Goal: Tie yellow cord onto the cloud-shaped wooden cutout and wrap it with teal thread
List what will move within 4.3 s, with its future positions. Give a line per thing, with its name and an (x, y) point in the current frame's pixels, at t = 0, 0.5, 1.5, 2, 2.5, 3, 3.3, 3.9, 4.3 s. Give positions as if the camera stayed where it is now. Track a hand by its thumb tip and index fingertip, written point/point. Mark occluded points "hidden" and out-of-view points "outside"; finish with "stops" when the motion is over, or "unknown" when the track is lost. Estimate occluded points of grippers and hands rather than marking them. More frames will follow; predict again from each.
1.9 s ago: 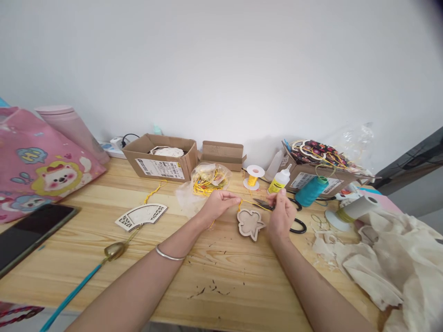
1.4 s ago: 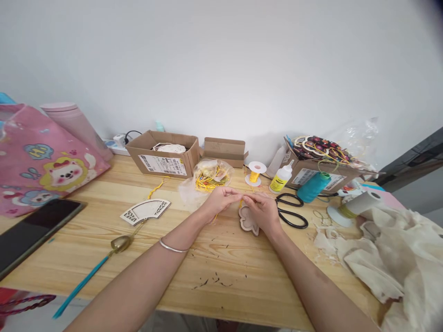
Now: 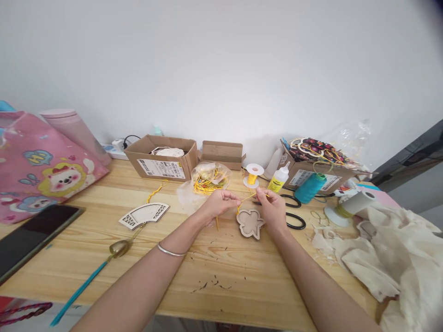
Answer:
right hand: (257, 189)/(253, 196) (263, 187)/(261, 193) (244, 199)/(244, 207) (249, 195)/(249, 204) (249, 196)/(249, 204) (251, 194)/(247, 203) (246, 197)/(240, 200) (238, 205)/(237, 198) (238, 204)/(237, 197)

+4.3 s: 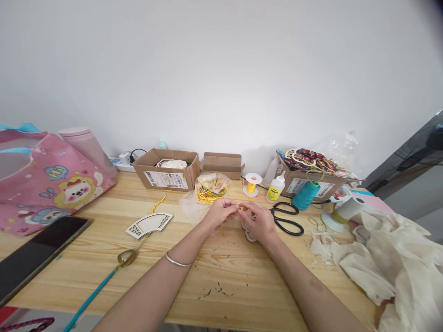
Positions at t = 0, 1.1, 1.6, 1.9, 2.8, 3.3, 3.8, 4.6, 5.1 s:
left hand: (243, 205)/(241, 212) (241, 206)/(240, 196) (244, 208)/(243, 197) (240, 205)/(238, 196) (243, 209)/(243, 206) (242, 209)/(241, 207) (242, 209)/(242, 208) stops
right hand: (239, 212)/(238, 205) (243, 208)/(239, 206) (245, 210)/(244, 209) (254, 205)/(254, 204) (245, 205)/(241, 204) (249, 202)/(245, 204) (252, 201)/(249, 205) (245, 206)/(242, 208) (246, 204)/(243, 209)

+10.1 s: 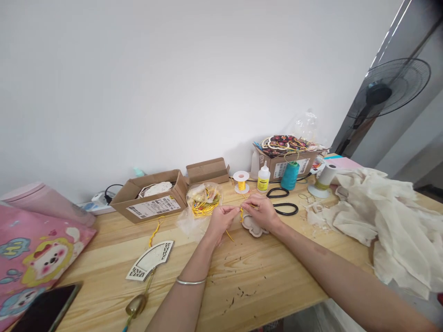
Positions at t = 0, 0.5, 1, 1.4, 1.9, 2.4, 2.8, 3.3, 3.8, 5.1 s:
left hand: (241, 207)/(243, 212) (244, 207)/(244, 207) (243, 207)/(243, 208) (242, 208)/(241, 208) (240, 208)/(239, 208) (244, 208)/(244, 207) (242, 207)/(241, 207) (244, 209)/(245, 208) (240, 205)/(241, 210) (239, 206)/(237, 205)

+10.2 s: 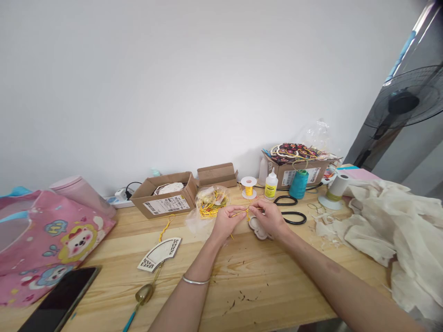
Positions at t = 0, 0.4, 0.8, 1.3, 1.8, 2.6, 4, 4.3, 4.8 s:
right hand: (251, 206)/(250, 211) (250, 206)/(251, 212) (250, 206)/(249, 210) (250, 207)/(249, 211) (249, 207)/(248, 210) (261, 194)/(256, 195) (260, 198)/(252, 203) (248, 212)/(244, 207) (251, 209)/(250, 210)

